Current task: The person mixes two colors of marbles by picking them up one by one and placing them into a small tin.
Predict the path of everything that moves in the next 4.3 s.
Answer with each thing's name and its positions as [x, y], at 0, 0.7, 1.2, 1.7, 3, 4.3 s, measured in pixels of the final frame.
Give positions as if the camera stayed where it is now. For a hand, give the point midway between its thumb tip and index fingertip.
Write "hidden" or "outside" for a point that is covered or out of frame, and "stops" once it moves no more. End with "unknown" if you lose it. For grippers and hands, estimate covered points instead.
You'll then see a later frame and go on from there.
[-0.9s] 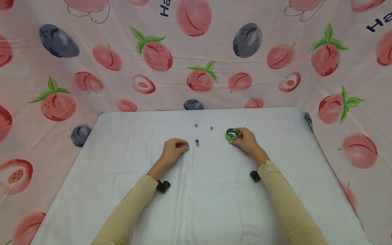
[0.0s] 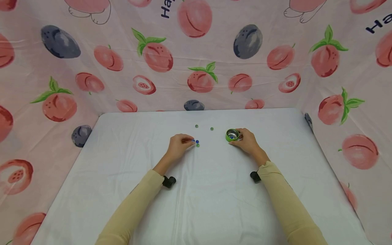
blue glass marble: [194, 140] [200, 137] [208, 135] [214, 134] [225, 132] hidden
left hand: [188, 141] [195, 137] [201, 136] [207, 134] [219, 133] [218, 134]

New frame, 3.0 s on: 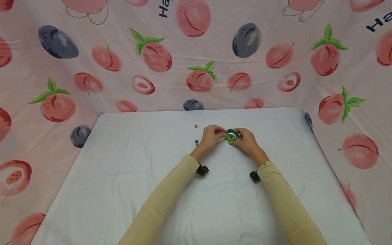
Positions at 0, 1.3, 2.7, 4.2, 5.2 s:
left hand: [219, 133] [218, 134] [208, 133] [191, 138] [190, 143]

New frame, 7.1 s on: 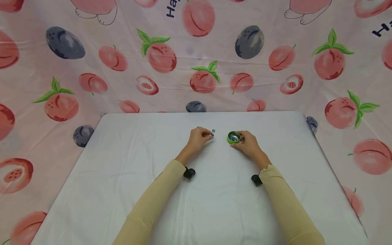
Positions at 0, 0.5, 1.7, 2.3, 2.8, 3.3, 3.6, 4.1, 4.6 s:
blue glass marble: [212, 135] [217, 134] [226, 135] [230, 137] [231, 137] hidden hidden hidden hidden
left hand: [206, 136] [210, 135] [219, 136] [222, 136] [224, 137] [222, 137] [219, 138] [211, 139] [205, 141]

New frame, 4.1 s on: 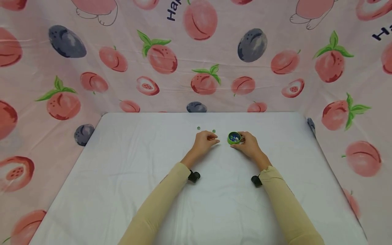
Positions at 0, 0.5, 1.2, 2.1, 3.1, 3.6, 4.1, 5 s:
green glass marble: hidden hidden hidden [200, 148] [206, 143] [210, 141] [215, 139] [223, 138]
left hand: [211, 139] [205, 141] [198, 145] [194, 147] [200, 143] [204, 141] [208, 140] [217, 138]

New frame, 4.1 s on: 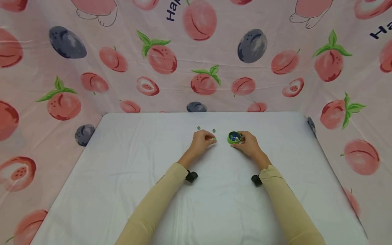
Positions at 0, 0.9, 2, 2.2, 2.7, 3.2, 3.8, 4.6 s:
green glass marble: [215, 139] [223, 137] [231, 138] [231, 138] [231, 138] hidden hidden hidden
left hand: [208, 139] [217, 137] [225, 137] [225, 137] [224, 138] [216, 135] [203, 132] [193, 130]

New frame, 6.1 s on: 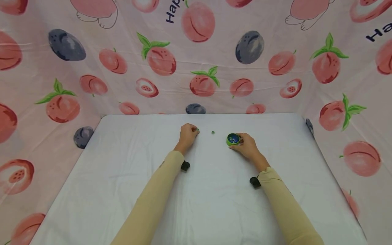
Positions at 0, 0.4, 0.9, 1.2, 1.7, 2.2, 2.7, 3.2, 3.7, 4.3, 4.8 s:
green glass marble: [198, 130] [199, 131] [201, 131] [202, 132] [207, 132] [212, 133] [218, 133] [223, 134] [227, 136] [229, 138] hidden
left hand: [192, 130] [193, 130] [195, 131] [196, 132] [201, 132] [206, 132] [212, 134] [217, 135] [221, 136] stops

